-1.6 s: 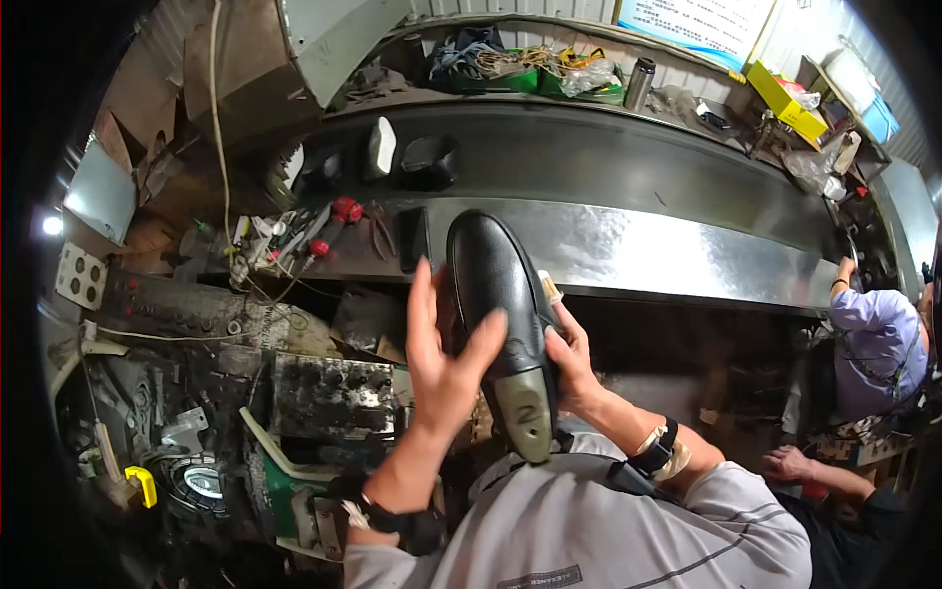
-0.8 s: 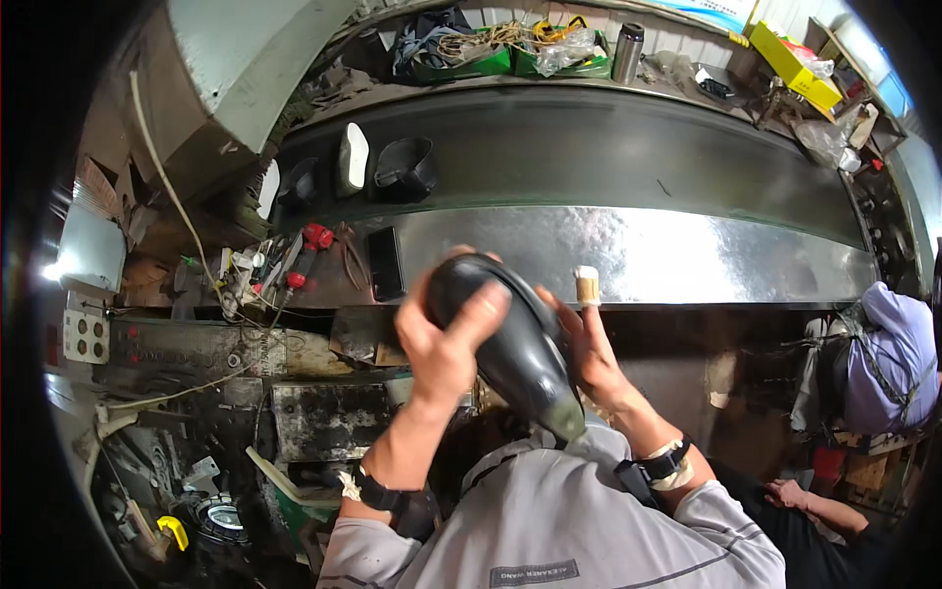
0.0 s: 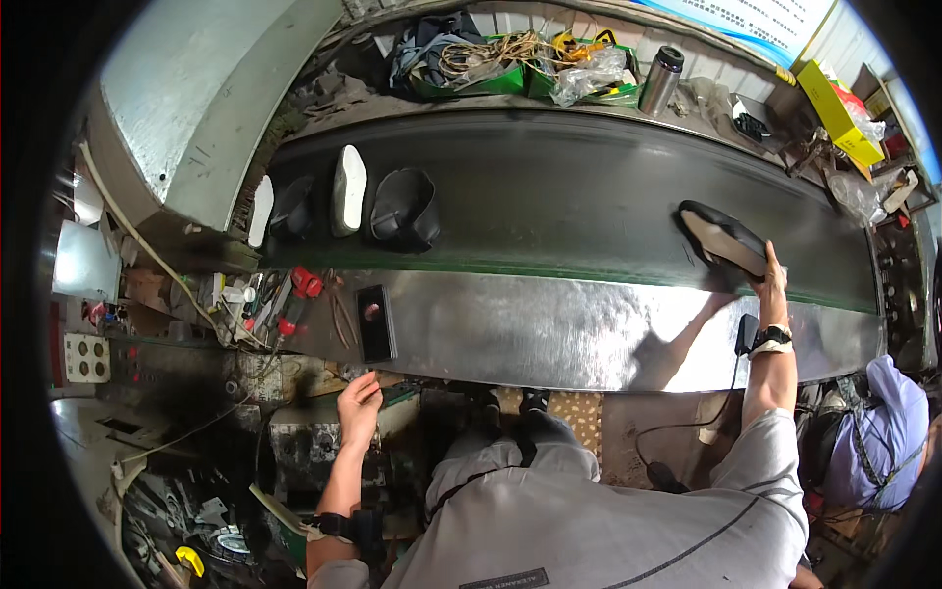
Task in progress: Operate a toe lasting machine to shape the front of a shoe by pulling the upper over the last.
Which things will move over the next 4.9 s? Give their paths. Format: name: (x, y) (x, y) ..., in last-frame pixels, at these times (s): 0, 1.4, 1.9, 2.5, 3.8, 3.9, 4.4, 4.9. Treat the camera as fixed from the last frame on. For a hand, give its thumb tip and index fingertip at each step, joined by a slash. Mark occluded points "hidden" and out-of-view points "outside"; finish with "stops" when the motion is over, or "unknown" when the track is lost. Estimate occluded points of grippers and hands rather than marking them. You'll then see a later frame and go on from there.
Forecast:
black leather shoe on last: (724, 240) (747, 241) stops
black leather shoe upper: (403, 209) (598, 303) (599, 287) (569, 306) (511, 314) (515, 312) (511, 328) (491, 341)
green shoe last with white insole: (347, 190) (387, 195) (507, 318) (512, 367) (523, 360) (524, 358) (527, 376) (516, 390)
left hand: (383, 396)/(373, 372) (391, 229)/(379, 198) (518, 383)/(539, 382) (505, 283)/(512, 289) (501, 257)/(496, 262) (502, 256)/(496, 259) (498, 277)/(487, 282) (478, 290)/(466, 295)
right hand: (765, 241)/(760, 246) (628, 345)/(631, 334) (639, 358)/(626, 346) (633, 382)/(620, 369) (521, 400)/(522, 375) (517, 393)/(532, 366) (515, 402)/(541, 360) (512, 413)/(532, 362)

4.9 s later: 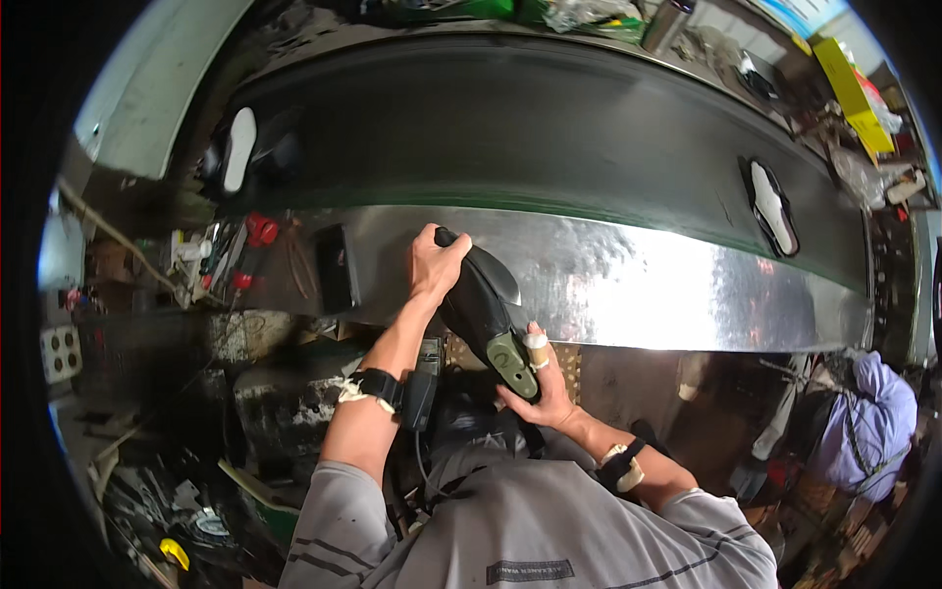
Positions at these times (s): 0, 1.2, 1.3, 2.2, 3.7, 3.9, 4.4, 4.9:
black leather shoe upper: (478, 297) (230, 586) (221, 576) (210, 546) (217, 534) stops
green shoe last with white insole: (509, 362) (274, 588) (265, 576) (249, 555) stops
left hand: (464, 237)/(449, 242) (220, 563)/(221, 551) (237, 566)/(236, 553) (242, 535)/(241, 521) (249, 523)/(251, 510) (280, 547)/(283, 538) (363, 547)/(372, 539) (297, 583)/(286, 578)
right hand: (504, 388)/(532, 330) (239, 538)/(238, 532) (232, 531)/(230, 524) (222, 505)/(220, 485) (221, 492)/(225, 481) (225, 474)/(229, 460) (309, 368)/(318, 360) (367, 382)/(370, 384)

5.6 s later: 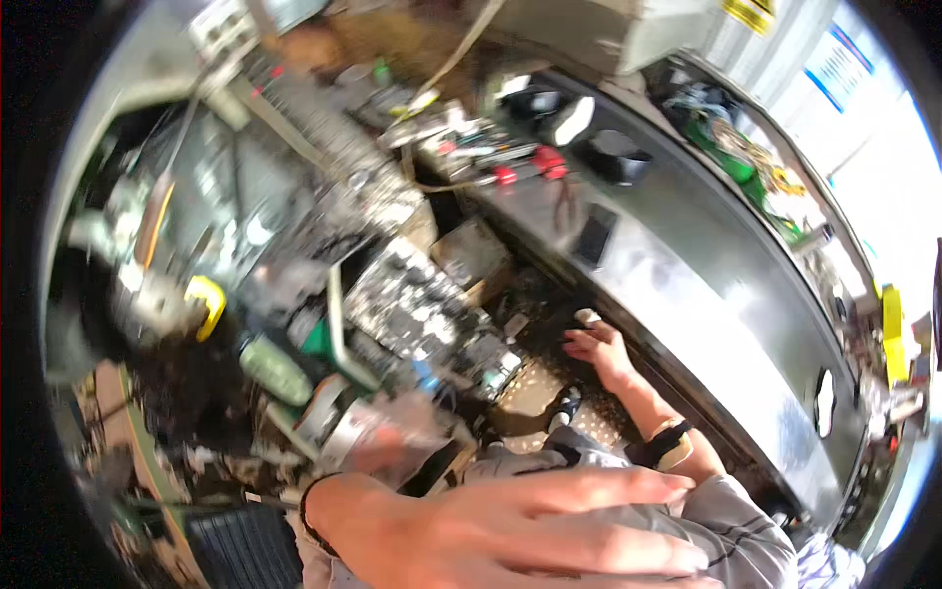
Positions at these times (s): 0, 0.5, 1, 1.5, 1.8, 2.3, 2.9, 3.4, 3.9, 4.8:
black leather shoe upper: (615, 156) (615, 156) (633, 172) (695, 302) (711, 307) (734, 321) (743, 290) (760, 274) (746, 311) (729, 335)
green shoe last with white insole: (573, 121) (573, 121) (573, 121) (546, 120) (616, 161) (684, 287) (722, 271) (767, 252) (767, 252) (766, 280)
left hand: outside (653, 280)/(651, 249) (661, 207)/(659, 200) (534, 147)/(517, 121) (586, 174)/(604, 156) (659, 356)/(677, 356) (771, 253)/(763, 277) (782, 275)/(762, 288) (663, 253)/(646, 244) (674, 280)/(652, 253)
right hand: (577, 331)/(577, 320) (670, 322)/(651, 323) (705, 346)/(698, 348) (717, 350)/(708, 346) (727, 351)/(716, 339) (750, 376)/(742, 363) (726, 333)/(752, 318) (761, 298)/(766, 293) (766, 346)/(761, 340) (747, 393)/(735, 373)

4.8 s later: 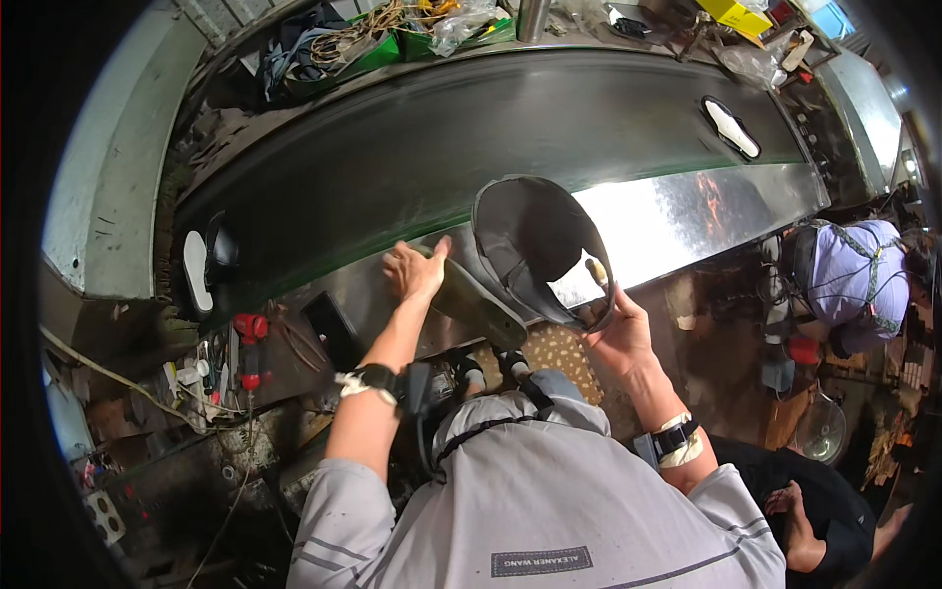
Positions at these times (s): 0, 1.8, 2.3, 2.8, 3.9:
black leather shoe upper: (540, 250) (461, 313) (378, 456) outside outside
green shoe last with white insole: (471, 299) (503, 327) outside hidden outside
left hand: (439, 244)/(395, 246) (427, 269)/(410, 279) (303, 434)/(305, 444) outside outside
right hand: (621, 283)/(587, 273) (512, 365)/(507, 312) (380, 438)/(373, 412) (348, 584)/(349, 576) outside

